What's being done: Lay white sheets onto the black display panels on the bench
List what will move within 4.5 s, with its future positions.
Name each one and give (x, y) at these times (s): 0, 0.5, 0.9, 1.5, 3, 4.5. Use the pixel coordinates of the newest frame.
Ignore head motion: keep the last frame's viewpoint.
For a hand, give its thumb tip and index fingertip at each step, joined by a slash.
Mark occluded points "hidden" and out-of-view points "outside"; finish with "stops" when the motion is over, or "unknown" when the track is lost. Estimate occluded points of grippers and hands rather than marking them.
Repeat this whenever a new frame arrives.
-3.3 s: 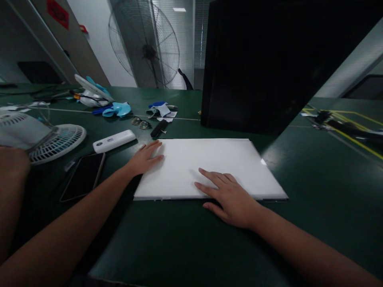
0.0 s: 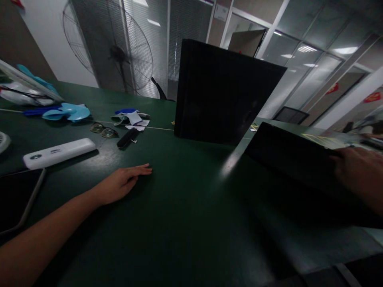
black display panel: (308, 171) (237, 207) (182, 184) stops
opaque white sheet: hidden (281, 170) (281, 170) (281, 170) (294, 185) (191, 189)
left hand: (139, 180)/(152, 172) (136, 164)/(141, 158) (137, 171)/(140, 161) (141, 178)/(140, 160) unknown
right hand: (323, 161)/(339, 159) (239, 241)/(224, 224) (186, 224)/(180, 197) (216, 167)/(222, 156) (253, 168)/(254, 169) (174, 235)/(163, 223)

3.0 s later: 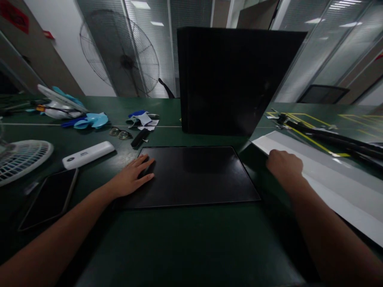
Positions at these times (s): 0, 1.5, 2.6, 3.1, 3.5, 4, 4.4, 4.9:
opaque white sheet: (320, 175) (194, 183) (188, 176) (188, 176) (188, 176) (188, 176) (188, 176) hidden
glossy clear film sheet: hidden (318, 162) (329, 167) (306, 168) (300, 183) (209, 176) (196, 176) (191, 174)
translucent white film sheet: hidden hidden hidden hidden (303, 164) (303, 164) (303, 164) (310, 170)
right hand: (268, 159)/(270, 161) (181, 226)/(171, 214) (264, 155)/(275, 155) (275, 156)/(275, 159) (241, 161)/(245, 164) (186, 238)/(176, 197) (254, 154)/(260, 147) (269, 153)/(272, 156)

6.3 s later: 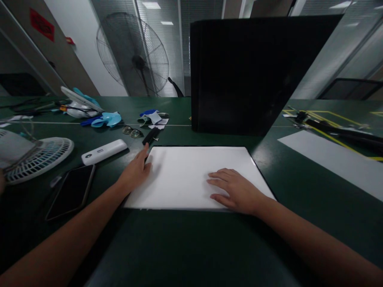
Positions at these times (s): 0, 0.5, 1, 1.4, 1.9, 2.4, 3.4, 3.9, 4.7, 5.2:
translucent white film sheet: (338, 161) (338, 161) (338, 161) (359, 178) (353, 195) (247, 187) (205, 180) (199, 177) stops
left hand: (152, 163)/(149, 147) (163, 171)/(160, 157) (161, 171)/(158, 158) (161, 172)/(159, 158) (161, 171)/(159, 158) (160, 166)/(159, 157) (156, 165)/(147, 144) (154, 163)/(158, 157) (156, 166)/(157, 155) (158, 178)/(163, 166)
right hand: (212, 197)/(207, 182) (220, 197)/(213, 174) (292, 157)/(307, 156) (284, 158)/(297, 159) (273, 159)/(279, 163) (212, 195)/(210, 188) (215, 205)/(203, 183) (212, 216)/(201, 187) (209, 213)/(200, 185) (205, 212)/(199, 185)

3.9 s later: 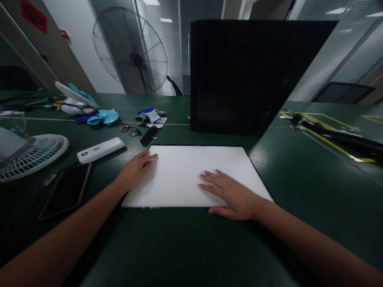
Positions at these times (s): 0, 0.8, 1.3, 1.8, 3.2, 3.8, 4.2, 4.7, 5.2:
left hand: (151, 162)/(156, 156) (153, 165)/(155, 154) (156, 177)/(161, 165) (149, 209)/(166, 178) (157, 174)/(157, 158) (156, 174)/(158, 157) (156, 173)/(157, 157) (155, 174)/(156, 159) (145, 160)/(152, 157)
right hand: (210, 214)/(199, 186) (207, 211)/(199, 184) (203, 211)/(197, 184) (204, 211)/(198, 183) (226, 214)/(212, 174) (239, 215)/(218, 177) (235, 212)/(216, 180) (219, 210)/(205, 187) (219, 210)/(208, 205)

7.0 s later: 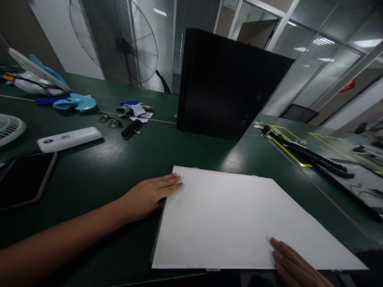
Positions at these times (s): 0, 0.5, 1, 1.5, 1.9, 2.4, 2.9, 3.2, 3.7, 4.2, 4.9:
black display panel: (239, 226) (246, 204) (251, 187) (255, 175) (182, 190) (187, 172) stops
translucent white film sheet: hidden hidden hidden hidden hidden hidden hidden hidden hidden (278, 166) (282, 177)
translucent white film sheet: (239, 219) (249, 200) (260, 180) (270, 159) (270, 159) (270, 159) (279, 166) (266, 170) (198, 169) (189, 166) (188, 167)
left hand: (167, 196)/(184, 185) (155, 178)/(161, 164) (154, 179)/(160, 164) (142, 153)/(151, 152) (146, 163)/(148, 154) (150, 168)/(148, 150) (145, 162)/(142, 149) (146, 161)/(142, 148) (146, 168)/(149, 152) (140, 161)/(147, 155) (140, 160)/(146, 154)

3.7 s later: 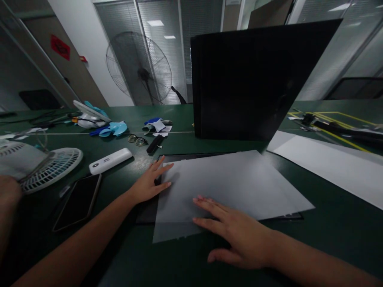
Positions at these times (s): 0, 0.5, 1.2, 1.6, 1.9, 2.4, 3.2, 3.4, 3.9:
glossy clear film sheet: hidden hidden hidden hidden hidden hidden (376, 188) (338, 204) (257, 183)
translucent white film sheet: hidden (344, 168) (361, 188) (276, 186) (221, 185) (210, 183) (208, 187) stops
translucent white film sheet: (224, 190) (214, 185) (211, 188) (211, 188) hidden hidden hidden hidden hidden
left hand: (170, 182)/(172, 165) (164, 175)/(171, 169) (164, 175)/(169, 167) (165, 172)/(168, 166) (169, 177)/(166, 164) (161, 173)/(168, 167) stops
right hand: (211, 264)/(193, 222) (297, 160)/(308, 156) (287, 161)/(293, 165) unknown

